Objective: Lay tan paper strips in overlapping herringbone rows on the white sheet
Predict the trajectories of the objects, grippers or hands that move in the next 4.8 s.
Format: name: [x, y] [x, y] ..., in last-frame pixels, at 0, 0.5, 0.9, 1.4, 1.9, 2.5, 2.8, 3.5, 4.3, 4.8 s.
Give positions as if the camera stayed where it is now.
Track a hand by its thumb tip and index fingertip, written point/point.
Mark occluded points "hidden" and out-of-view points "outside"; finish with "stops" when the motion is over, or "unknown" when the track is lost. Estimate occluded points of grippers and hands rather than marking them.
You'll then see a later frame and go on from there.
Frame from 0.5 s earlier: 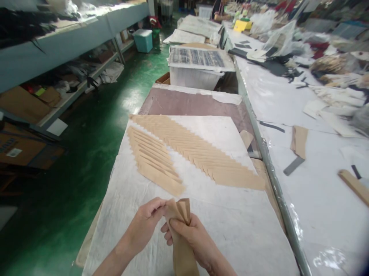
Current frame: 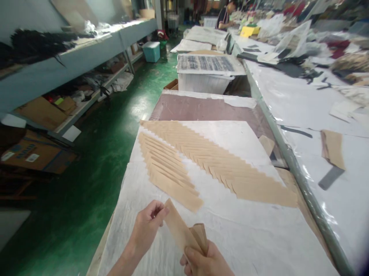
bundle of tan paper strips: [198, 247] [205, 226] [209, 215] [209, 218] [217, 227] [216, 253] [212, 250] [211, 228] [212, 227] [212, 225]
tan paper strip: [180, 228] [178, 199] [178, 198] [177, 198] [180, 201] [181, 199] [181, 199] hidden hidden hidden
tan paper strip: hidden hidden hidden hidden hidden [209, 235] [198, 234] [180, 208] stops
left hand: [168, 209]/[165, 217] [154, 182]/[154, 189] [155, 180]/[153, 187] [157, 182]/[153, 189] [157, 184]/[149, 182] [206, 225]/[200, 234] [189, 216]/[186, 229] [158, 190]/[157, 196] [160, 191]/[157, 197] [159, 193]/[153, 193]

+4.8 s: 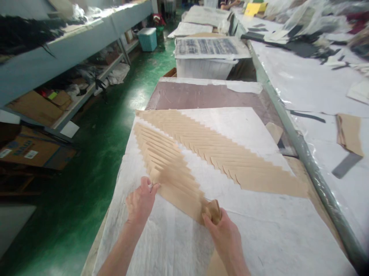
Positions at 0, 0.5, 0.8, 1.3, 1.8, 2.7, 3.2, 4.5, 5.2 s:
bundle of tan paper strips: [214, 218] [237, 262] [234, 269] [228, 256] [220, 236] [218, 245] [221, 245] outside [222, 242]
tan paper strip: hidden hidden hidden [200, 235] [187, 219] [183, 212] [183, 212] [184, 214] hidden
tan paper strip: hidden hidden hidden hidden hidden hidden hidden [217, 258] [188, 229]
left hand: [156, 186]/[150, 185] [194, 223]/[191, 216] [223, 242]/[216, 245] [180, 217]/[182, 214] [159, 195]/[159, 200] [161, 196]/[159, 202] [160, 197]/[154, 197] [195, 236]/[196, 233] [161, 204]/[161, 212]
right hand: [208, 214]/[211, 215] [224, 258]/[217, 252] [219, 259]/[214, 259] [213, 255]/[209, 258] [208, 235]/[207, 236] [210, 226]/[209, 232] [212, 226]/[217, 232] [216, 261]/[213, 263] [211, 239]/[213, 228]

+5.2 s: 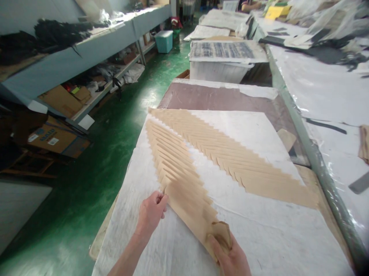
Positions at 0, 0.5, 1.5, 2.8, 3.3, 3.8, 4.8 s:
bundle of tan paper strips: [222, 239] [222, 238] [223, 239] [224, 265] [218, 257] [215, 257] hidden
tan paper strip: [191, 220] [189, 218] [190, 216] [188, 209] [188, 209] [188, 209] hidden
tan paper strip: hidden hidden hidden hidden hidden [209, 236] [197, 226]
left hand: [167, 195]/[166, 203] [167, 196]/[165, 204] [166, 197]/[162, 201] [213, 234]/[211, 240] [209, 272]/[210, 246] [208, 235]/[200, 237] [171, 201]/[168, 209]
right hand: [212, 234]/[214, 225] [210, 229]/[211, 226] [216, 231]/[222, 235] [211, 244]/[209, 254] [210, 238]/[202, 251] [206, 240]/[200, 255] unknown

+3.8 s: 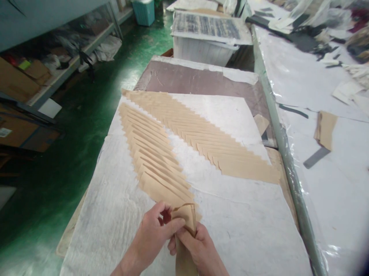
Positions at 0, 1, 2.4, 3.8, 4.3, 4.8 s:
bundle of tan paper strips: [186, 236] hidden [205, 231] [209, 239] [208, 236] [206, 239]
tan paper strip: [182, 219] [173, 209] [171, 210] hidden hidden hidden
tan paper strip: hidden hidden hidden [178, 228] [174, 220] [171, 219]
left hand: [180, 218]/[173, 220] [147, 189]/[145, 197] [147, 192]/[141, 191] [149, 206]/[149, 209] [149, 200]/[145, 211] [151, 202]/[146, 210]

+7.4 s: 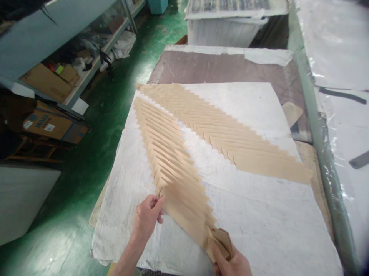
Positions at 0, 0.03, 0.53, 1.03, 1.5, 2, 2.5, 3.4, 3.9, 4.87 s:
bundle of tan paper strips: [222, 245] [222, 246] [217, 245] [245, 270] outside outside [233, 273] [229, 269] [230, 265] outside
tan paper strip: [186, 220] [186, 221] [192, 220] [203, 234] [203, 234] [203, 234] hidden hidden hidden hidden
tan paper strip: hidden hidden hidden hidden [225, 255] [205, 257] [192, 246] [190, 239] [191, 238] [184, 246]
left hand: [163, 197]/[162, 207] [163, 197]/[162, 207] [165, 199]/[162, 206] [172, 204]/[166, 201] [220, 246]/[221, 253] [187, 234]/[186, 231] [164, 213]/[162, 221] [168, 214]/[162, 222] [165, 213]/[156, 213] outside
right hand: [212, 240]/[211, 241] [212, 240]/[211, 241] [211, 240]/[210, 240] [229, 265]/outside [223, 265]/[220, 273] [219, 275]/outside [220, 268]/[218, 263] [221, 259]/[220, 263] [229, 268]/outside outside

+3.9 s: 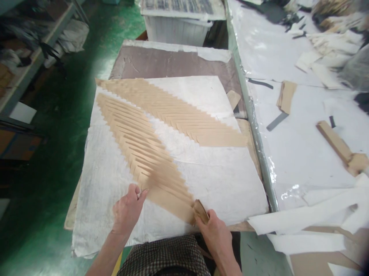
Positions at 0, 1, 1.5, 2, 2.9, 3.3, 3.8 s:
bundle of tan paper strips: [201, 214] [187, 250] [203, 239] [204, 232] [206, 223] [205, 220] hidden
tan paper strip: [170, 205] [159, 202] hidden hidden hidden hidden hidden
tan paper strip: hidden [180, 227] [173, 226] [175, 217] [175, 216] [176, 216] [194, 226]
left hand: [145, 192]/[137, 195] [170, 217]/[171, 227] [148, 206]/[148, 211] [149, 200]/[147, 210] [150, 202]/[148, 211] [149, 202]/[143, 205] [191, 233]/[198, 223]
right hand: [200, 215]/[206, 221] [179, 232]/[174, 234] [196, 241]/[192, 228] unknown

